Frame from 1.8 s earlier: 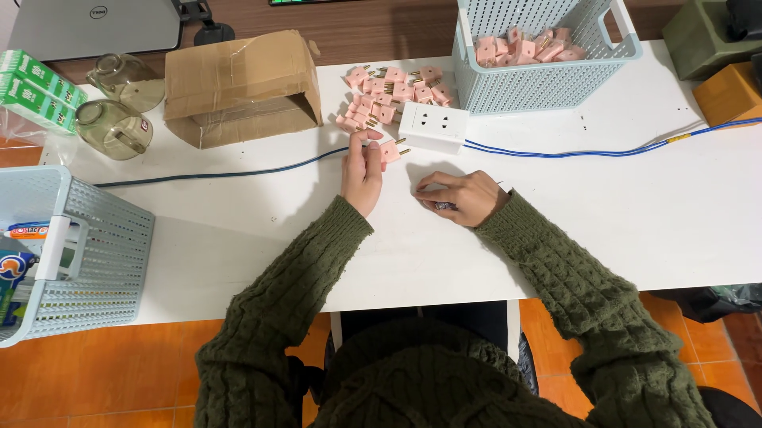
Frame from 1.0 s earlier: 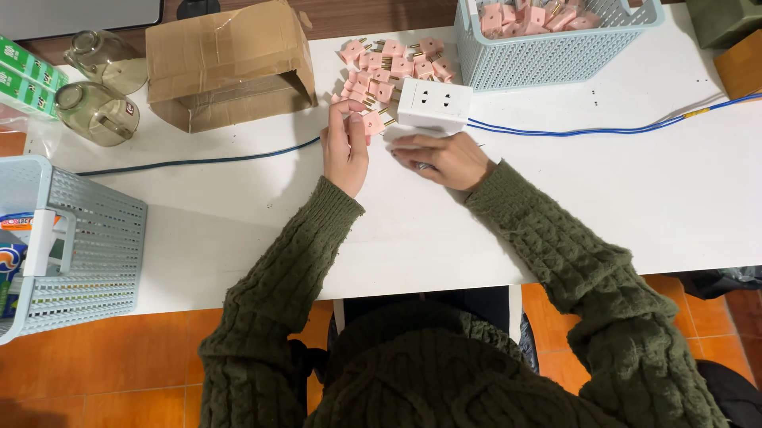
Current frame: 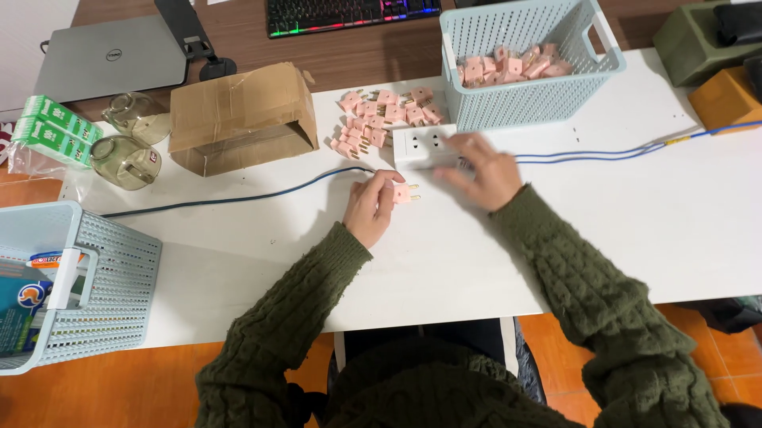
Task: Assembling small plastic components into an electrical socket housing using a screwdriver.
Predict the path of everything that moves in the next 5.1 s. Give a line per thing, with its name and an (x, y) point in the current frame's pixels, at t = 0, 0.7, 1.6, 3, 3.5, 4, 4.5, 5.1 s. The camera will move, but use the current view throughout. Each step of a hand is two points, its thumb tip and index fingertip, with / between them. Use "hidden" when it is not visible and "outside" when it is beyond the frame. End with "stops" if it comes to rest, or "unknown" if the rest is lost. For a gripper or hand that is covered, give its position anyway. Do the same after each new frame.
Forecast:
pink plug body with brass pins: (402, 194) (414, 214) (414, 215) (414, 209) stops
pink plug cover: (401, 193) (414, 210) (440, 190) stops
clear-handled screwdriver: (464, 164) (441, 211) (462, 187) (454, 167) (445, 177) (442, 182) (431, 193) (430, 191)
left hand: (392, 186)/(402, 184) (419, 228)/(416, 200) (419, 226)/(419, 206) (418, 216)/(414, 205) (425, 221)/(423, 211) (424, 219)/(419, 208) (427, 220)/(414, 212) (424, 218)/(413, 211)
right hand: (434, 176)/(440, 143) (421, 223)/(424, 204) (443, 188)/(447, 183) (448, 169)/(451, 144) (454, 175)/(446, 148) (447, 181)/(433, 159) (422, 202)/(413, 182) (427, 193)/(421, 179)

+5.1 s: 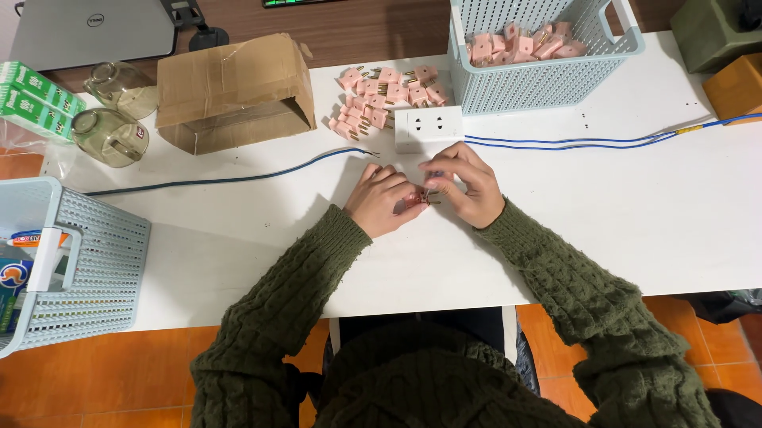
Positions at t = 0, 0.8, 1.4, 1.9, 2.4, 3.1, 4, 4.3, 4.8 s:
pink plug body with brass pins: (419, 197) (426, 204) (433, 207) (414, 203) stops
clear-handled screwdriver: (432, 177) (445, 179) (455, 183) (477, 129) (447, 159) (438, 167) stops
dark blue cable with stripped end: (232, 180) (232, 180) (232, 180) (232, 180) (232, 180) (228, 184) (233, 188) (249, 194) (242, 198)
left hand: (424, 205)/(412, 197) (424, 208)/(412, 200) (426, 210)/(413, 201) (386, 184)/(385, 168) (380, 186)/(380, 172) (357, 158)/(348, 150) (371, 164)/(361, 170) (395, 180)/(389, 181) (395, 176)/(385, 187)
right hand: (428, 179)/(423, 164) (426, 183)/(421, 159) (431, 181)/(427, 162) (466, 136)/(481, 122) (461, 157)/(451, 147) (428, 193)/(433, 179) (426, 187)/(431, 174) (410, 186)/(416, 174) (400, 186)/(404, 185)

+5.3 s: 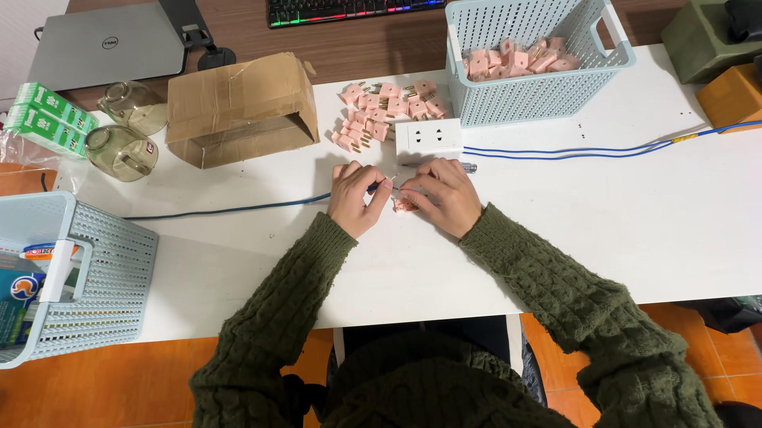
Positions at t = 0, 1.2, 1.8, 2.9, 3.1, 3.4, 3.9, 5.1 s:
left hand: (390, 182)/(380, 195) (399, 198)/(388, 208) (399, 200)/(386, 207) (405, 214)/(389, 207) (403, 213)/(389, 208) (404, 212)/(389, 208) (404, 210)/(390, 207) (400, 198)/(385, 207)
right hand: (404, 191)/(408, 188) (410, 192)/(412, 188) (413, 193)/(415, 189) (423, 201)/(429, 192) (422, 201)/(429, 191) (421, 199)/(427, 189) (421, 201)/(429, 192) (411, 201)/(412, 196)

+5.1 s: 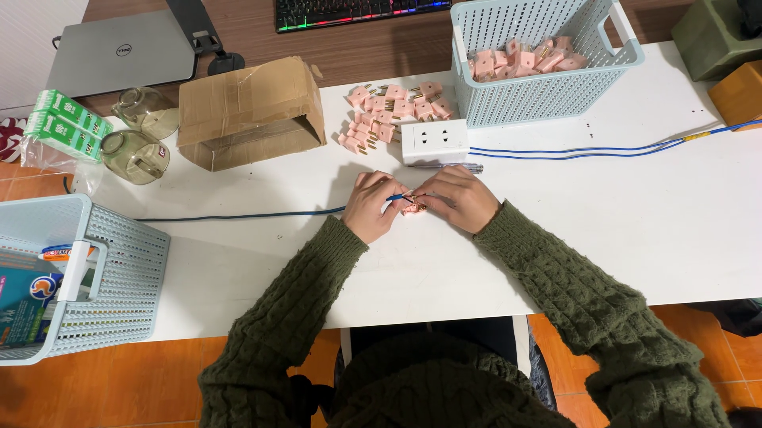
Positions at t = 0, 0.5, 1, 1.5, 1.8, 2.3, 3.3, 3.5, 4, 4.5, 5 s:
left hand: (406, 199)/(391, 207) (404, 198)/(390, 205) (404, 195)/(388, 204) (406, 198)/(388, 203) (410, 204)/(391, 203) (402, 190)/(387, 206) (404, 199)/(395, 208) (407, 202)/(396, 205) (410, 223)/(402, 194) (410, 221)/(405, 197) (401, 216)/(406, 197)
right hand: (417, 201)/(417, 196) (417, 198)/(416, 195) (418, 197)/(417, 195) (413, 201)/(417, 196) (416, 194)/(419, 189) (421, 187)/(422, 181) (418, 197)/(423, 192) stops

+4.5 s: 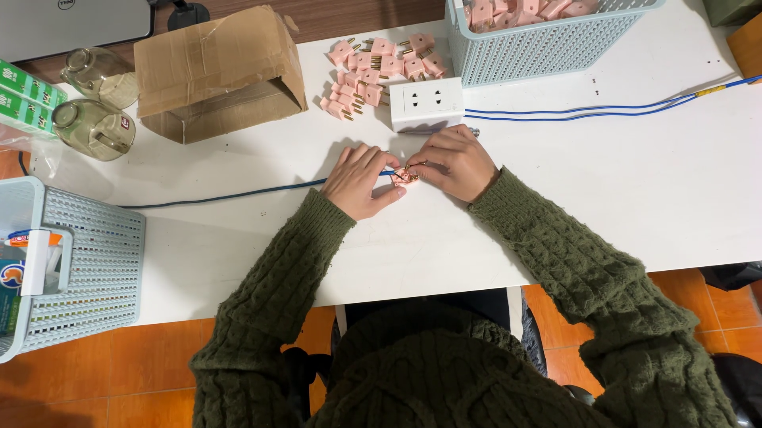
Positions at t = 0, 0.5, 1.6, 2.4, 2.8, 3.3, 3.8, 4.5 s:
left hand: (402, 193)/(396, 167) (393, 187)/(397, 167) (393, 180)/(395, 173) (393, 174)/(393, 171) (394, 177)/(394, 173) (395, 178)/(393, 175) (391, 187)/(391, 174) (395, 188)/(399, 180)

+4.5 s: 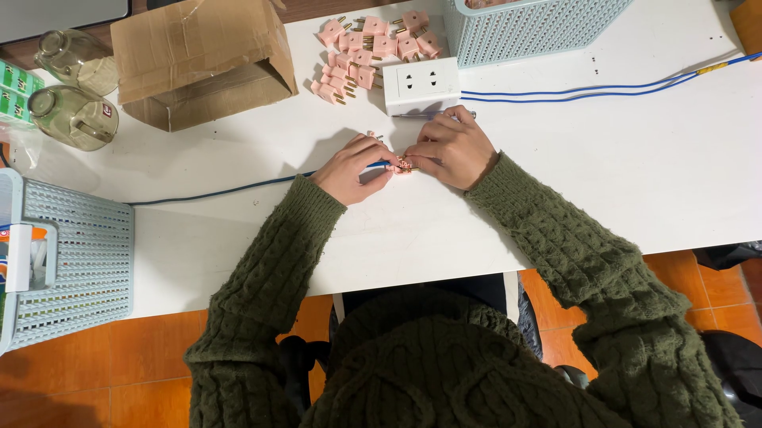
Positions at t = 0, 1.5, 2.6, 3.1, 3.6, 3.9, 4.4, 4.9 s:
clear-handled screwdriver: (438, 115) (438, 115) (434, 117) (440, 114) (416, 98) (416, 120) (413, 125) (410, 128)
right hand: (407, 159)/(414, 155) (409, 158)/(413, 156) (446, 124)/(450, 113) (453, 119)/(454, 107) (419, 92)/(415, 64) (422, 117)/(416, 86) (421, 124)/(411, 96) (420, 125)/(408, 98)

